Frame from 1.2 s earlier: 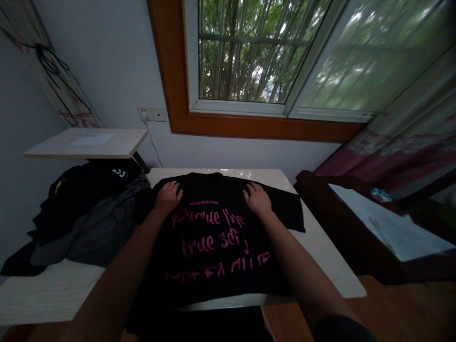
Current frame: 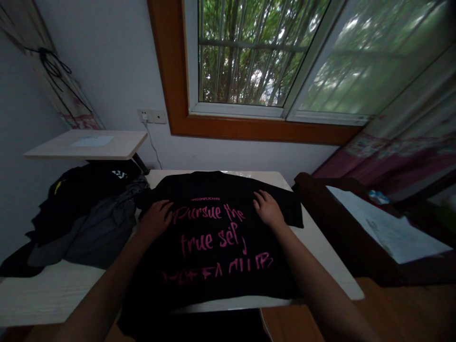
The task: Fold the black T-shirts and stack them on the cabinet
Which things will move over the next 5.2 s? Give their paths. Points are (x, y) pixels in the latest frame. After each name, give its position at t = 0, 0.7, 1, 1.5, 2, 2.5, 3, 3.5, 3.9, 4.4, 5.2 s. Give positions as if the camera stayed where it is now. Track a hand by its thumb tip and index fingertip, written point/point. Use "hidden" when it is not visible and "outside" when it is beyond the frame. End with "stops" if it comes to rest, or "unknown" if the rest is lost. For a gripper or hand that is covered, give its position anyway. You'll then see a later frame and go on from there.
black T-shirt with pink lettering: (212, 239) (212, 241) (212, 239) (212, 235) (213, 234) (213, 235) (212, 235) (211, 233) stops
left hand: (170, 212)/(174, 204) (151, 214)/(152, 205) (154, 208)/(157, 200) (160, 193)/(163, 186) (161, 198)/(162, 189) (164, 209)/(161, 201) (160, 213)/(165, 206) (157, 206)/(162, 199) (155, 198)/(160, 190) (156, 204)/(160, 192) (156, 218)/(159, 207)
right hand: (255, 201)/(255, 193) (262, 207)/(266, 208) (261, 204)/(264, 204) (259, 192)/(261, 192) (261, 197)/(263, 194) (266, 211)/(268, 204) (264, 210)/(261, 202) (260, 201)/(257, 194) (258, 190)/(255, 183) (255, 199)/(256, 191) (259, 209)/(259, 202)

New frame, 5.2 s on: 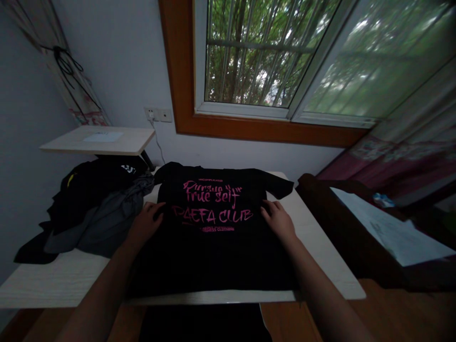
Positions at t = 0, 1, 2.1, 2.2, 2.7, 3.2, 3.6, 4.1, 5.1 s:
left hand: (163, 213)/(165, 203) (143, 240)/(153, 222) (155, 219)/(158, 207) (153, 220)/(158, 210) (139, 243)/(145, 235) (154, 218)/(156, 213) (188, 202)/(188, 194) (175, 194)/(174, 187) (180, 201)/(182, 193)
right hand: (263, 208)/(263, 201) (287, 244)/(274, 229) (273, 217)/(272, 209) (274, 218)/(271, 214) (284, 238)/(280, 238) (266, 212)/(267, 217) (233, 203)/(231, 194) (242, 195)/(241, 189) (273, 202)/(275, 195)

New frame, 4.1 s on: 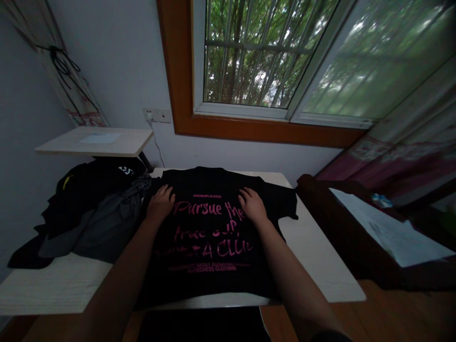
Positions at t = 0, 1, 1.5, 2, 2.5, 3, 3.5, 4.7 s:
left hand: (174, 195)/(172, 188) (178, 203)/(180, 194) (178, 204)/(179, 196) (178, 204)/(179, 196) (178, 204)/(179, 196) (174, 202)/(173, 193) (180, 196)/(179, 187) (202, 183)/(201, 175)
right hand: (241, 196)/(240, 190) (272, 203)/(274, 196) (257, 202)/(257, 198) (249, 204)/(250, 200) (247, 205)/(246, 199) (233, 209)/(233, 197) (229, 193)/(232, 183) (234, 186)/(236, 178)

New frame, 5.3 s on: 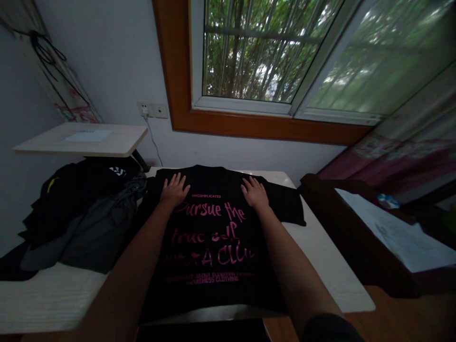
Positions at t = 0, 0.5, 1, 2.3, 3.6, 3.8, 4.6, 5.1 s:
left hand: (189, 186)/(185, 177) (176, 198)/(173, 187) (171, 204)/(171, 194) (171, 204)/(171, 195) unknown
right hand: (242, 186)/(244, 179) (252, 198)/(253, 190) (292, 207)/(294, 202) (246, 215)/(239, 203) (241, 186)/(247, 178) (241, 188)/(246, 180) (265, 205)/(269, 197) (270, 219)/(276, 211)

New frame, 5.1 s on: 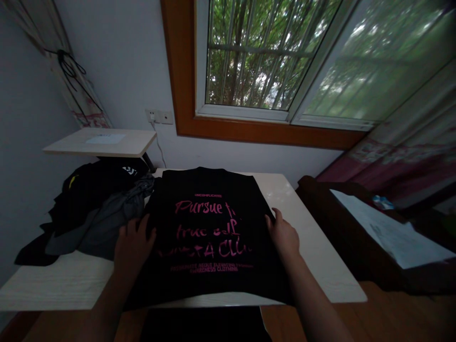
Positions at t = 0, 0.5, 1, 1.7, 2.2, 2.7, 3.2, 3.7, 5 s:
black T-shirt with pink lettering: (211, 236) (217, 238) (220, 238) stops
left hand: (153, 229)/(149, 215) (160, 246)/(159, 235) (158, 206)/(153, 194) (169, 185)/(160, 165) (175, 221)/(179, 201) (168, 219)/(167, 198) (161, 222)/(171, 212) (171, 230)/(180, 227) (159, 226)/(165, 222)
right hand: (268, 216)/(274, 210) (282, 217)/(287, 211) (269, 206)/(270, 200) (215, 208)/(210, 203) (208, 215)/(204, 208) (198, 235)/(193, 230) (222, 210)/(216, 214) (214, 210)/(210, 206) (195, 188)/(191, 189)

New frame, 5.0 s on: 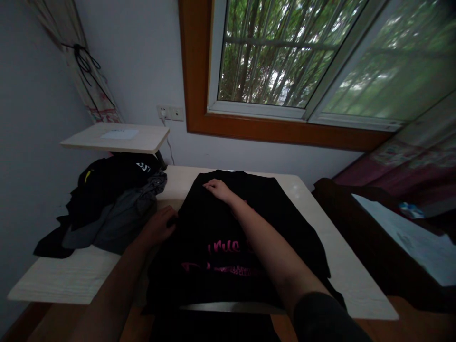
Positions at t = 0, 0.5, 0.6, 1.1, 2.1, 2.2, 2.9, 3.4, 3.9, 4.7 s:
left hand: (171, 224)/(177, 221) (174, 222)/(178, 220) (173, 222)/(180, 219) (172, 222)/(181, 219) (191, 208)/(194, 201) (199, 205)/(201, 195) (196, 187)/(194, 179) (208, 199)/(208, 188) (210, 199)/(211, 188) (201, 246)/(213, 233)
right hand: (206, 187)/(202, 187) (199, 185)/(197, 175) (201, 186)/(200, 176) (201, 185)/(199, 176) (271, 198)/(268, 192) (269, 200)/(267, 193) stops

